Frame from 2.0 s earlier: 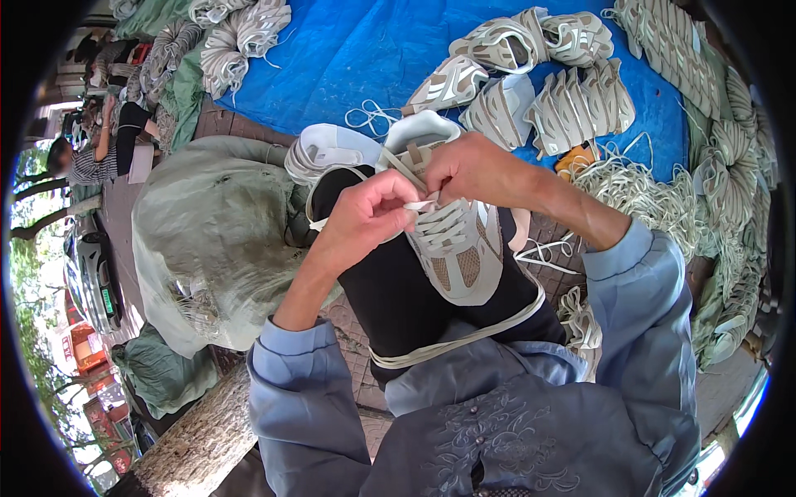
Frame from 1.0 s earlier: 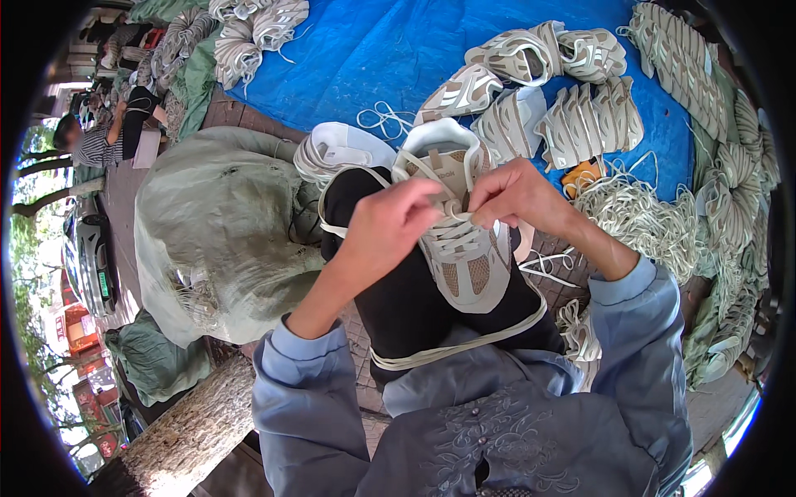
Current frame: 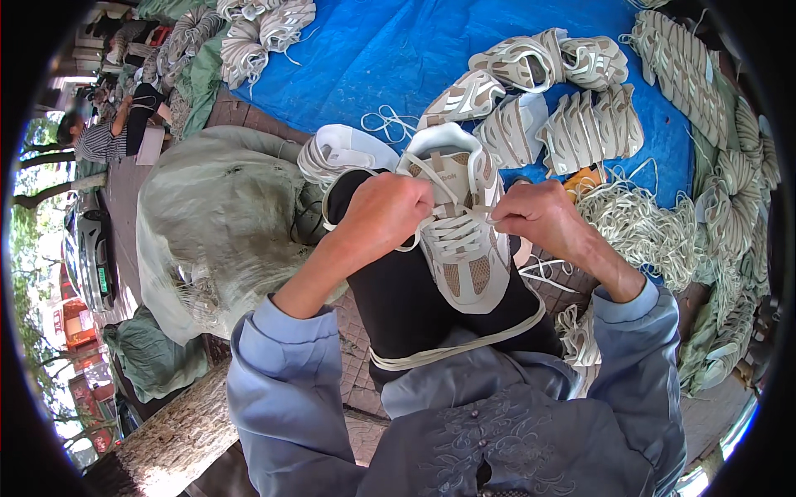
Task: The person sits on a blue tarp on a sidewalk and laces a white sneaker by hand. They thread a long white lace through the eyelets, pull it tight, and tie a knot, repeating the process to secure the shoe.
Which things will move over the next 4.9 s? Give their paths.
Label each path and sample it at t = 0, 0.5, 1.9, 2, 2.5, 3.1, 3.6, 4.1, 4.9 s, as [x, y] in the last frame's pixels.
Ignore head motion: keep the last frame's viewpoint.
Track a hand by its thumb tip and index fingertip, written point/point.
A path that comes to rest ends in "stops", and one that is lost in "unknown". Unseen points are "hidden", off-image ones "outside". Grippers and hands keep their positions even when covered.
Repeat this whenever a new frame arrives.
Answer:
long white shoelace: [454, 224] [452, 225] [439, 223] [437, 222] [449, 214] [449, 215] [460, 219] [463, 218] [448, 218]
left hand: [423, 208]/[422, 207] [429, 213]/[428, 208] [298, 171]/[302, 164] [299, 165]/[302, 161] [308, 133]/[309, 127] [374, 211]/[372, 207] [459, 195]/[472, 174] [458, 196]/[473, 183] [392, 215]/[396, 207]
right hand: [504, 228]/[501, 219] [502, 228]/[499, 220] [454, 201]/[450, 196] [456, 202]/[453, 197] [559, 117]/[559, 115] [584, 112]/[585, 113] [620, 100]/[622, 103] [652, 84]/[656, 90] [680, 107]/[672, 98]

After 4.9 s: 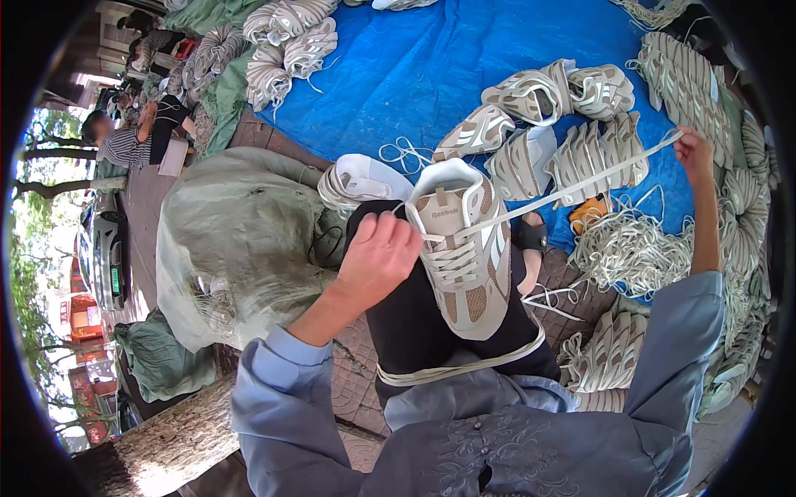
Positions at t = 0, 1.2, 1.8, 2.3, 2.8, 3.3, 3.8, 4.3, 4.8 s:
long white shoelace: [455, 248] [459, 251] [447, 250] [440, 257] [445, 262] [451, 259] [459, 257] [461, 259] [452, 247]
left hand: [403, 245]/[407, 237] [185, 257]/[186, 255] [362, 219]/[369, 213] [424, 252]/[424, 247] [433, 269]/[432, 249] [426, 251]/[422, 253] [449, 226]/[447, 225] [467, 231]/[467, 235] [384, 243]/[391, 251]
right hand: [682, 132]/[675, 124] [720, 152]/[716, 146] [463, 236]/[458, 231] [452, 266]/[450, 259] [448, 280]/[446, 274] [477, 271]/[476, 264] [486, 246]/[489, 245] [490, 246]/[499, 244] [489, 245]/[487, 230]

